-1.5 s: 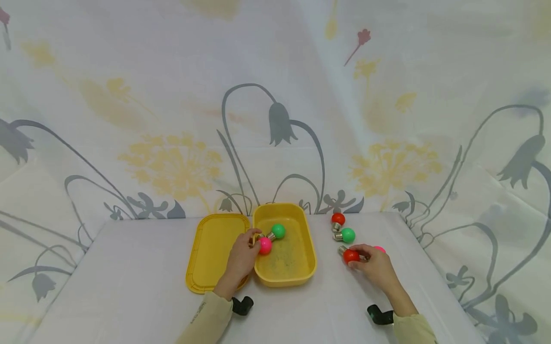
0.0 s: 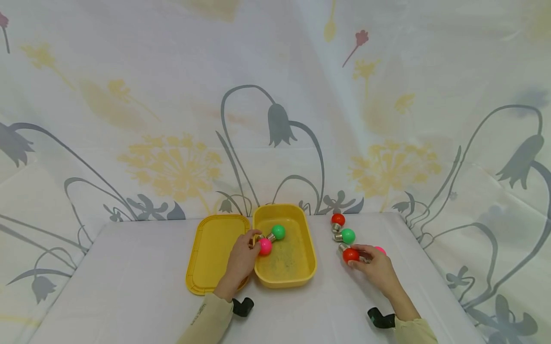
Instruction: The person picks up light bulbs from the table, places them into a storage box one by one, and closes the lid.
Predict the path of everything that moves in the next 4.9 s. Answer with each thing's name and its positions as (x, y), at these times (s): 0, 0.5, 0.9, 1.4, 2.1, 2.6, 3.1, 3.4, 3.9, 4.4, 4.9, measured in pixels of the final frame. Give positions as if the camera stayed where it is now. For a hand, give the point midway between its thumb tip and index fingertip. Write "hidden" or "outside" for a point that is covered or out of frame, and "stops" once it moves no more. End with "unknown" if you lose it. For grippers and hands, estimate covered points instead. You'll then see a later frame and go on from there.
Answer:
red light bulb: (350, 255) (349, 253) (348, 252) (346, 251) (341, 250) (333, 250) (327, 245) (322, 242) (313, 238) (306, 236) (296, 231)
right hand: (351, 254) (351, 252) (351, 250) (349, 250) (342, 248) (334, 247) (329, 244) (324, 240) (315, 237) (308, 234) (299, 229)

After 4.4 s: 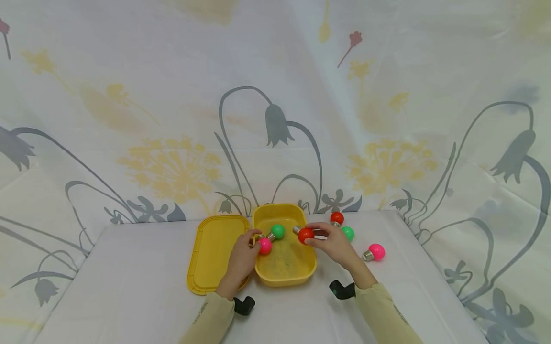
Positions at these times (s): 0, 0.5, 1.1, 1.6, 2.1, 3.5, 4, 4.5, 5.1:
red light bulb: (305, 235) (295, 230) (287, 226) (280, 226) (277, 228) (278, 243) stops
right hand: (307, 233) (298, 228) (290, 224) (283, 224) (281, 225) (280, 241) (279, 240) (277, 239) (276, 233)

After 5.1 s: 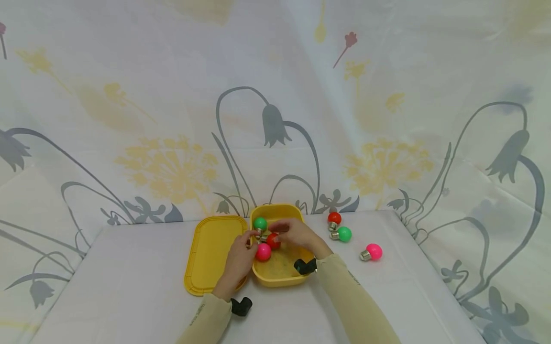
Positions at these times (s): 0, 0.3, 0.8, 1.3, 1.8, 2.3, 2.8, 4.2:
right hand: (274, 233) (274, 230) (275, 229) (278, 229) (284, 229) (291, 227) (302, 227) (347, 230)

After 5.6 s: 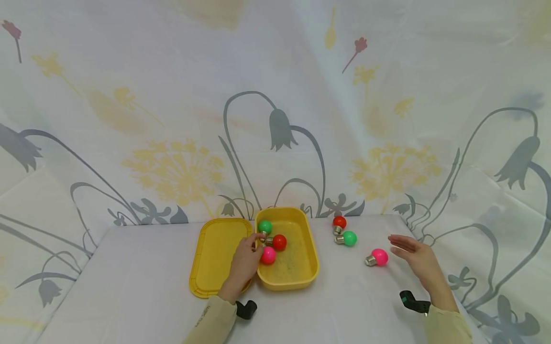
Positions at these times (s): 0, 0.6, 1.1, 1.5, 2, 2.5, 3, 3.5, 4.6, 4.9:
right hand: (391, 240) (388, 246) (382, 251) (382, 254) (380, 257) (380, 258) (381, 257) (380, 257) (372, 256) (369, 256)

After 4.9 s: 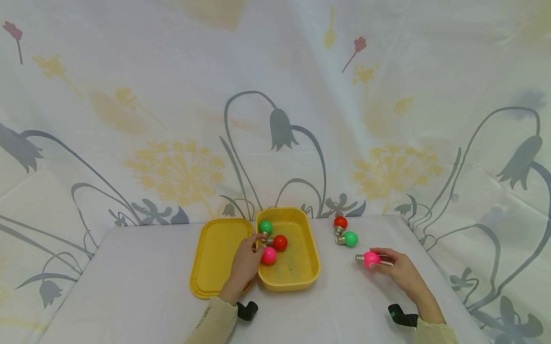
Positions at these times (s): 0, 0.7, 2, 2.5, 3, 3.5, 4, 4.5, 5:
pink light bulb: (369, 260) (356, 258) (340, 246) (333, 243) (322, 238) (310, 236) (298, 234) (290, 236) (288, 239)
right hand: (371, 257) (357, 255) (341, 244) (334, 240) (324, 237) (312, 234) (300, 232) (292, 233) (290, 237)

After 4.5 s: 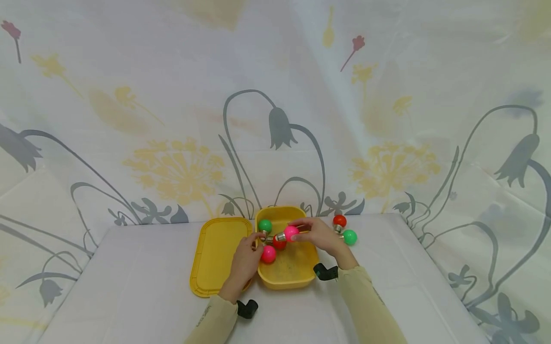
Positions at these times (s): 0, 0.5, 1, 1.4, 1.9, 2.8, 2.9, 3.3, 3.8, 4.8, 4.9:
pink light bulb: (289, 234) (287, 238) (288, 242) (287, 244) stops
right hand: (292, 232) (289, 236) (291, 241) (290, 241) (289, 242) (289, 239) (289, 238) (288, 236) (289, 233) (305, 224) (306, 223)

